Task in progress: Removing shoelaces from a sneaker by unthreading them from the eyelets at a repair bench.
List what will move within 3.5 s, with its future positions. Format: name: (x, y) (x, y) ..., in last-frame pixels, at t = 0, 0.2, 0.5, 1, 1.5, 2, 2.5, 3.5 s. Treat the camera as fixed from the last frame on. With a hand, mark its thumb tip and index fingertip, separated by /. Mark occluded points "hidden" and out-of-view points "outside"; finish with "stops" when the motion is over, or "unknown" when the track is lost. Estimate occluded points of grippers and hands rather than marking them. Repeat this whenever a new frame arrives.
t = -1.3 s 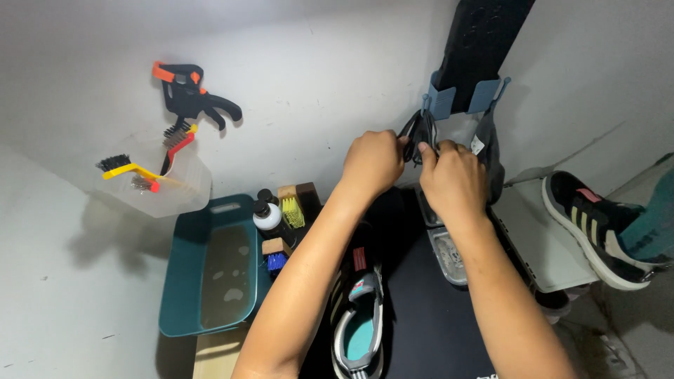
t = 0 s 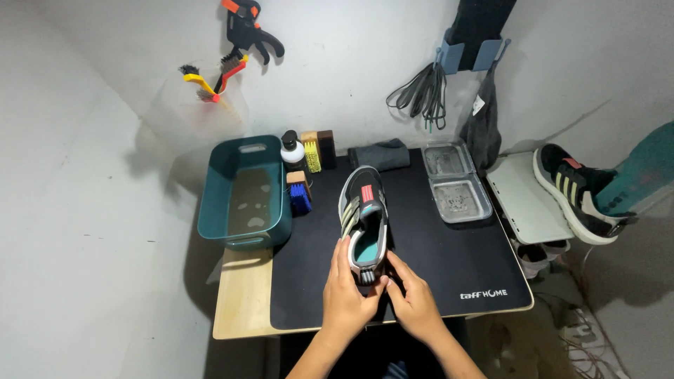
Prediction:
gray sneaker with pale yellow stripes: (363, 223) (364, 223) (364, 219) (369, 223) (384, 244) (394, 246) (403, 254) (426, 265)
teal plastic basin: (245, 192) (245, 192) (245, 192) (245, 192) (245, 192) (245, 192) (242, 194) (284, 283)
left hand: (384, 278)/(346, 237) (389, 275)/(344, 234) (381, 264)/(342, 229) (332, 250)/(357, 242) (336, 265)/(367, 262) (268, 242)/(245, 220) (254, 232)/(240, 235) (240, 348)/(257, 353)
right hand: (389, 280)/(387, 251) (393, 281)/(388, 255) (392, 278)/(384, 253) (395, 267)/(389, 250) (390, 256)/(388, 233) (402, 249)/(400, 228) (418, 257)/(414, 243) (450, 271)/(444, 267)

